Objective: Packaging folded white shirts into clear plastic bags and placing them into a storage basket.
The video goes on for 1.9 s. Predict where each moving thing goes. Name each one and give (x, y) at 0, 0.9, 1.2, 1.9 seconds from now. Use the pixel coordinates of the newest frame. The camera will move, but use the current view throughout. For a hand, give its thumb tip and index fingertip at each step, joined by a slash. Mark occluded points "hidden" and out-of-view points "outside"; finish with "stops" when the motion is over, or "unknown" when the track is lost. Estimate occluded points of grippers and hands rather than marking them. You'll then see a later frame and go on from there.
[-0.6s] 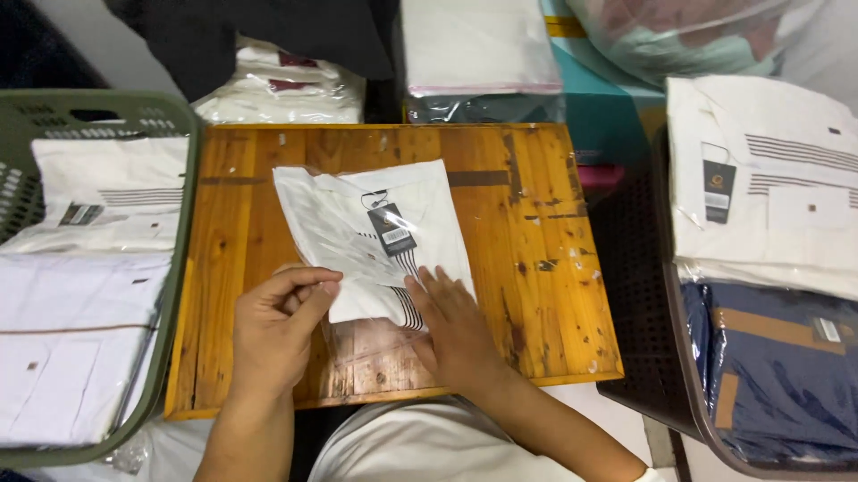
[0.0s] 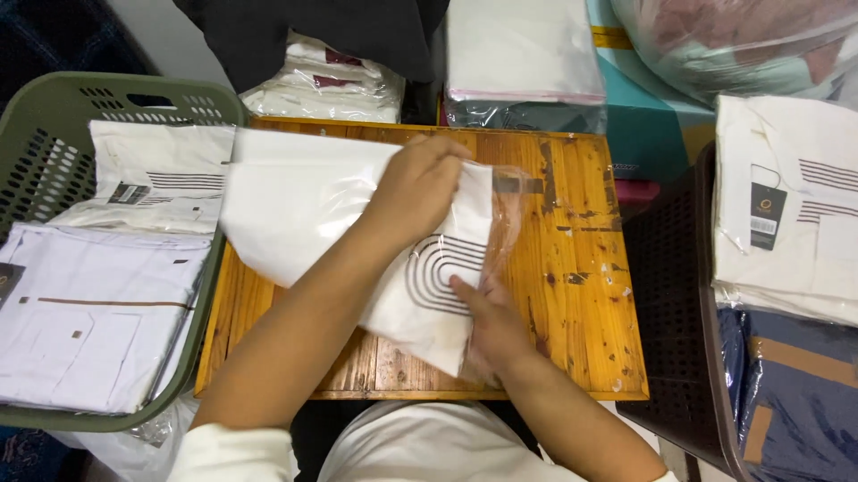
folded white shirt in clear plastic bag: (351, 241) (437, 211) (433, 214) (423, 223)
left hand: (451, 167)/(469, 159) (337, 268)/(336, 214) (316, 239)/(315, 224) (329, 268)/(281, 254)
right hand: (454, 278)/(451, 262) (528, 233)/(515, 217) (560, 218)/(531, 210) (534, 314)/(582, 262)

